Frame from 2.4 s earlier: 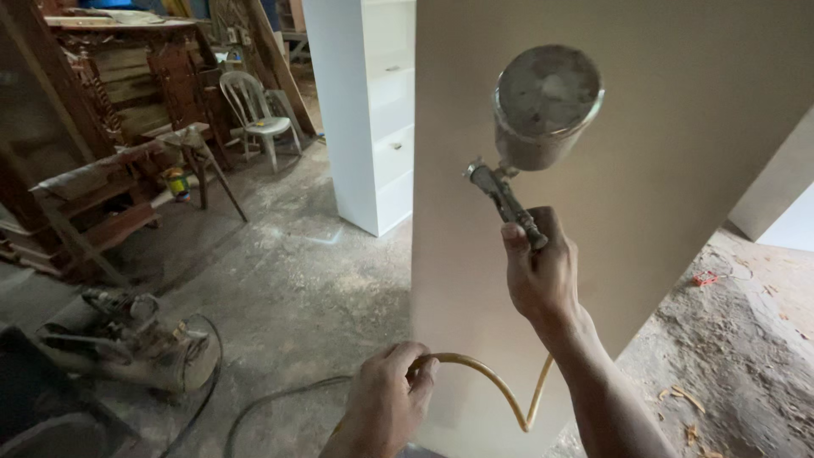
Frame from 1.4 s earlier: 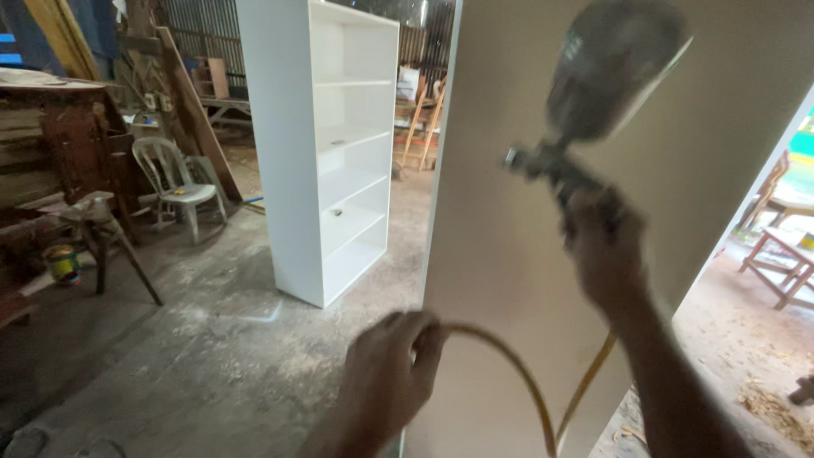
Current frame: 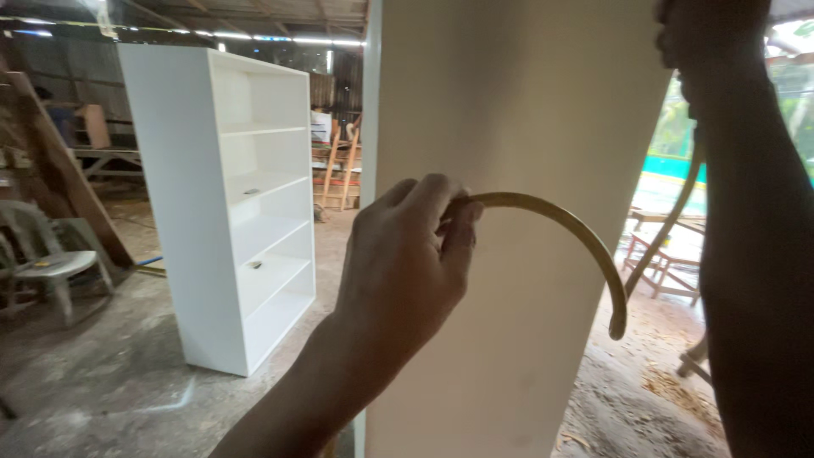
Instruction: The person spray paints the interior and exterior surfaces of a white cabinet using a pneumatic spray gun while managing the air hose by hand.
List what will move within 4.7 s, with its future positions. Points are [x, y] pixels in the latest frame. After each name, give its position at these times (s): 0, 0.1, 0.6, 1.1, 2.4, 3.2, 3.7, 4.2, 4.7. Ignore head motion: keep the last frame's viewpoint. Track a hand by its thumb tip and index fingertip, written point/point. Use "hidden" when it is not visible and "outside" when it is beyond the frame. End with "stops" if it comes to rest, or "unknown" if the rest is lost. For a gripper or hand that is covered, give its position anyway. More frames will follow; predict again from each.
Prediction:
yellow air hose: [534, 205] [551, 211] [603, 413] outside hidden outside outside outside outside
left hand: [479, 208]/[462, 205] [498, 216]/[483, 206] [542, 396]/[516, 396] outside unknown
right hand: outside outside outside/[784, 281] outside unknown

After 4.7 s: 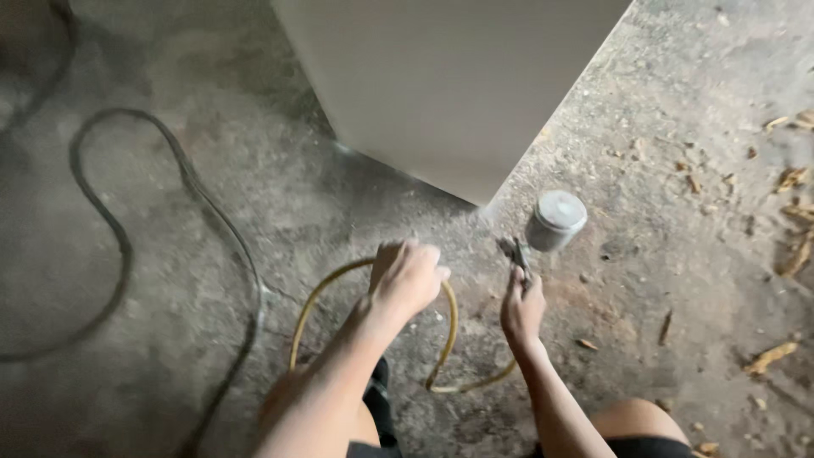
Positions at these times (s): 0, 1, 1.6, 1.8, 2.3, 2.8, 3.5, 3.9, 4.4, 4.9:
metal spray gun with paint cup: [537, 239] [551, 197] [525, 223] [518, 224] [549, 198] [462, 185] [428, 188] [422, 191] [462, 271] [398, 269]
yellow air hose: [448, 290] [467, 266] [430, 271] [432, 273] [373, 283] [325, 304] [328, 315] [341, 311] [356, 334] [241, 375]
left hand: [442, 270]/[429, 276] [460, 253]/[440, 245] [529, 273]/[531, 269] [532, 284]/[536, 281] [480, 326]/[472, 283] [387, 316]/[390, 321] [400, 317]/[401, 307] [409, 318]/[415, 307] [429, 362]/[414, 352] [307, 361]/[303, 361]
right hand: [518, 269]/[521, 278] [528, 236]/[536, 239] [502, 289]/[510, 266] [503, 293]/[511, 265] [531, 248]/[514, 244] [453, 224]/[466, 224] [424, 224]/[443, 227] [421, 231]/[437, 233] [452, 318]/[460, 303] [382, 308]/[394, 300]

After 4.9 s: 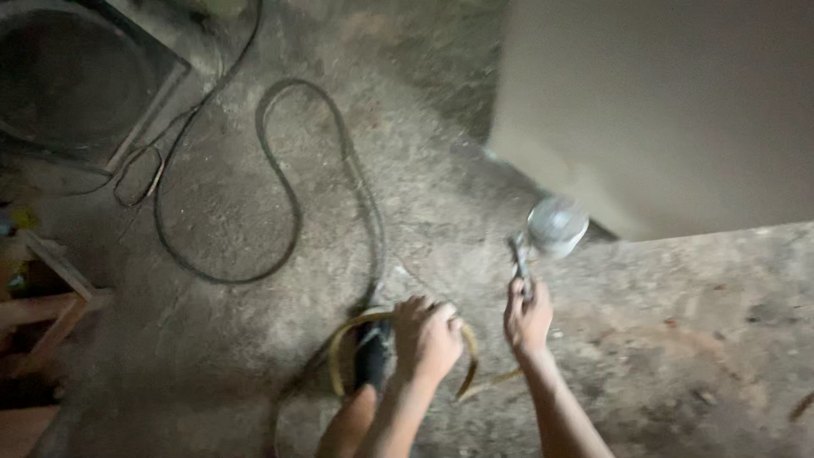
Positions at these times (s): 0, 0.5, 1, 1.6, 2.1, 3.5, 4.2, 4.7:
metal spray gun with paint cup: [539, 244] [557, 198] [545, 192] [562, 184] [586, 176] [579, 169] [610, 120] [569, 186]
yellow air hose: [384, 317] [371, 312] [380, 311] [383, 308] [386, 306] [405, 304] [406, 298] [467, 311]
left hand: [456, 317]/[450, 317] [445, 309]/[437, 301] [453, 307]/[445, 297] [454, 304]/[446, 292] [458, 302]/[450, 291] [474, 297]/[467, 286] [482, 285]/[470, 277] [466, 309]/[455, 308]
right hand: [517, 281]/[525, 276] [524, 228]/[533, 236] [516, 224]/[523, 234] [526, 223]/[535, 228] [545, 220]/[549, 225] [549, 217]/[562, 218] [579, 181]/[585, 182] [543, 233]/[558, 222]

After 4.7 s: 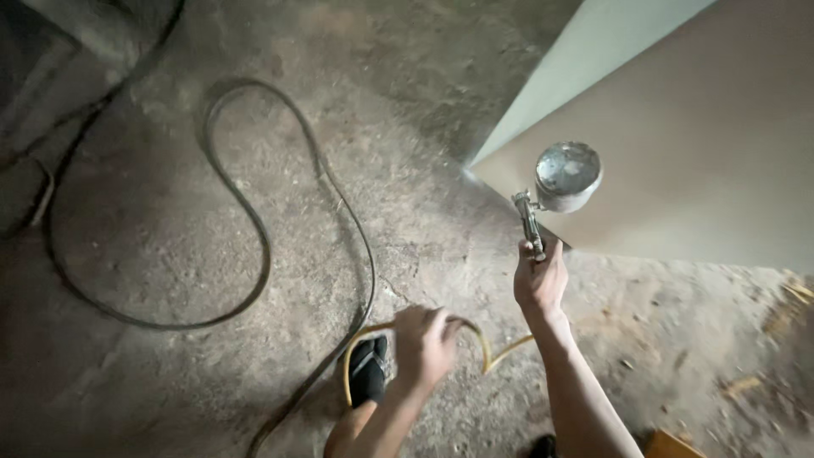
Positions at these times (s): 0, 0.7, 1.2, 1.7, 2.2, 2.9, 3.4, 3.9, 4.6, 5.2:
metal spray gun with paint cup: [549, 198] [727, 341] outside outside outside outside outside [766, 50] outside [811, 54]
yellow air hose: [464, 323] [473, 412] outside outside outside outside outside outside outside outside
left hand: [463, 321]/[452, 320] [450, 393]/[436, 373] outside outside outside outside outside outside outside outside
right hand: [527, 242]/[539, 232] [687, 409]/[684, 379] outside outside outside outside outside outside/[786, 81] outside outside

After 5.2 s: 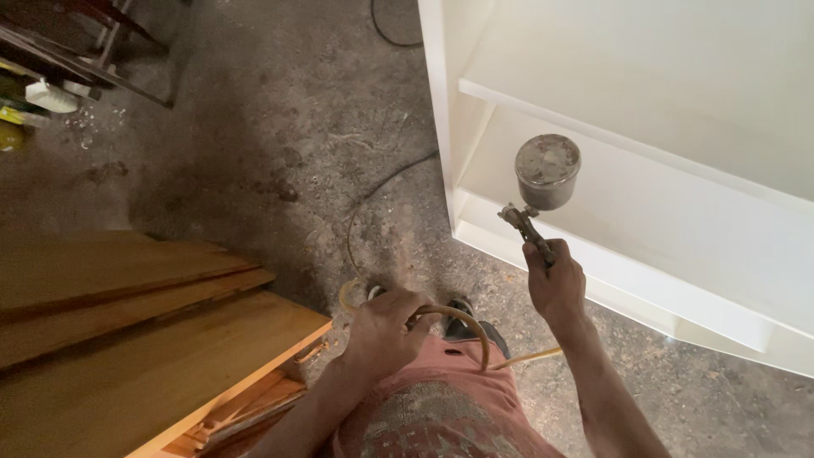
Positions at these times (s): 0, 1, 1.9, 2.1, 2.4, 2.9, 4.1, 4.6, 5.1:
metal spray gun with paint cup: [537, 201] [656, 143] hidden hidden hidden hidden hidden [664, 110] [657, 88]
yellow air hose: [453, 312] [528, 204] [627, 144] [618, 126] [599, 98] [590, 95] [582, 97] [569, 91] [571, 93]
left hand: [434, 315]/[425, 310] [513, 200]/[498, 199] [558, 101]/[554, 98] [562, 100]/[561, 106] [570, 93]/[561, 98] [564, 93]/[556, 99] [560, 97]/[550, 106] [547, 94]/[539, 105] [548, 98]/[540, 107]
right hand: [529, 245]/[543, 251] [676, 133]/[645, 164] [765, 70]/[750, 90] [758, 65]/[743, 86] [739, 51]/[726, 72] [718, 43]/[708, 62] [687, 33]/[679, 51] [658, 27]/[655, 44] [653, 19]/[657, 34]

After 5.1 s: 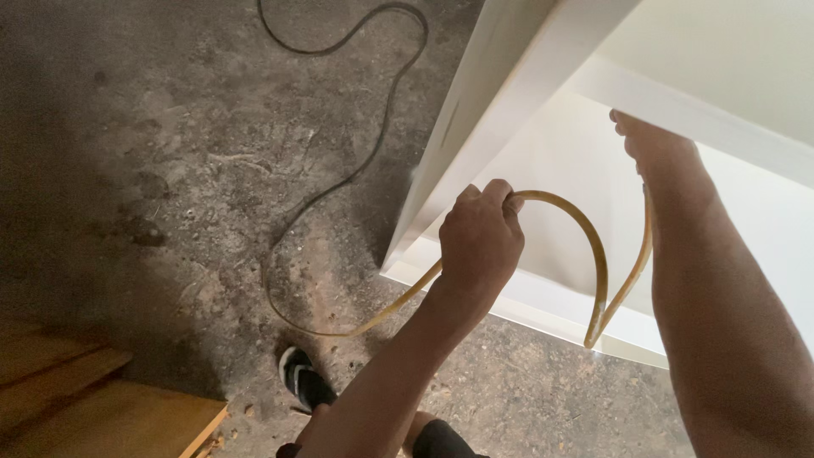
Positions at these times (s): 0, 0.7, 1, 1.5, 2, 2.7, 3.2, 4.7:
metal spray gun with paint cup: [620, 176] [622, 144] [624, 128] [774, 104] [761, 128] [736, 101] [729, 95] outside
yellow air hose: [549, 198] [546, 196] [556, 200] [603, 267] [660, 290] [674, 283] [673, 282] [722, 284]
left hand: [521, 199]/[508, 204] [516, 197]/[504, 204] [522, 203]/[513, 207] [571, 264]/[557, 265] [626, 287]/[612, 289] [635, 287]/[623, 292] [638, 287]/[625, 293] [690, 286]/[672, 290]
right hand: [621, 94]/[622, 110] [600, 70]/[602, 85] [615, 41]/[599, 73] [813, 92]/[743, 141] [772, 133]/[747, 180] [746, 99]/[732, 146] [725, 107]/[724, 147] [813, 135]/[797, 170]

